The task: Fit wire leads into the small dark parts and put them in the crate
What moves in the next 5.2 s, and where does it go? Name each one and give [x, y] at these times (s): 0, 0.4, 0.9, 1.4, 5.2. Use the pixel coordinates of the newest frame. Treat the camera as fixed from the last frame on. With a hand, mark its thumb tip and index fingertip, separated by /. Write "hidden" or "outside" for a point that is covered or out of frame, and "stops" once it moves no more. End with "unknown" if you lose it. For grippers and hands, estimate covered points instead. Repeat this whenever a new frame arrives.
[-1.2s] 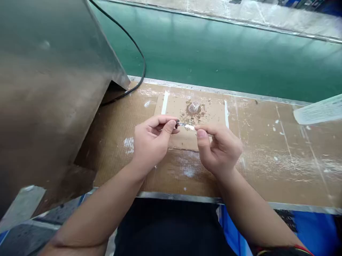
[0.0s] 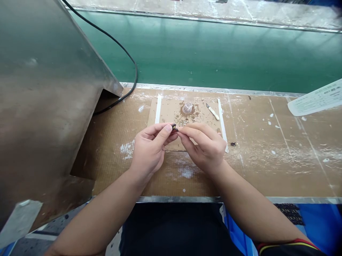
left hand: [172, 126]/[173, 126] [175, 132]/[176, 126] [176, 131]/[176, 129] [173, 135]/[175, 129] outside
right hand: [182, 132]/[179, 130] [184, 131]/[180, 130] [183, 132]/[180, 132] [185, 133]/[180, 135] [148, 158]/[153, 156]

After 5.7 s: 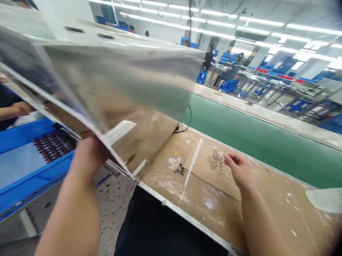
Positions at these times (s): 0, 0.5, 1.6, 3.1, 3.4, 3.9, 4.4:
small dark round part: hidden hidden [206, 150] [215, 157] stops
small black wire lead connector: [223, 155] [228, 151] [234, 148] [225, 161] [226, 162] [223, 160] [221, 160]
right hand: [225, 155]/[225, 156] [230, 153]/[229, 150] [237, 151]/[235, 148] [228, 163]/[228, 160] [227, 163]/[228, 160] [223, 165]/[226, 159] [222, 165]/[224, 159]

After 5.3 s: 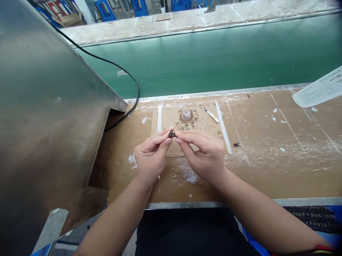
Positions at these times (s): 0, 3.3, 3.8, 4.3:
small black wire lead connector: hidden hidden [189, 102] [187, 109]
right hand: [179, 139]/[176, 136] [137, 168]/[135, 169] [191, 105]/[191, 100] [190, 108]/[187, 107]

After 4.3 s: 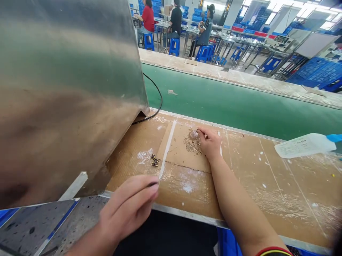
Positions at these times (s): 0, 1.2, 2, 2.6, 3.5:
small dark round part: [153, 184] [182, 139] [186, 144] [184, 142] [187, 144]
small black wire lead connector: [197, 131] [206, 132] [196, 145] [190, 144] [190, 146]
left hand: [155, 186]/[160, 185] [182, 141]/[182, 138] [184, 147]/[185, 144] [184, 143]/[183, 143] [185, 146]/[187, 144]
right hand: [200, 131]/[197, 129] [208, 133]/[207, 129] [198, 144]/[199, 143] [190, 150]/[194, 144] [191, 151]/[192, 147]

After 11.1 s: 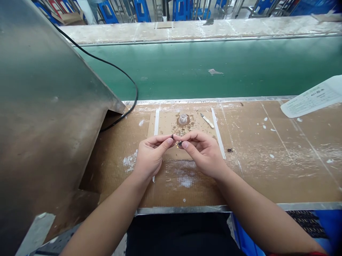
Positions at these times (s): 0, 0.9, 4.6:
right hand: [183, 143]/[182, 140] [180, 146]/[178, 139] [147, 164]/[146, 163]

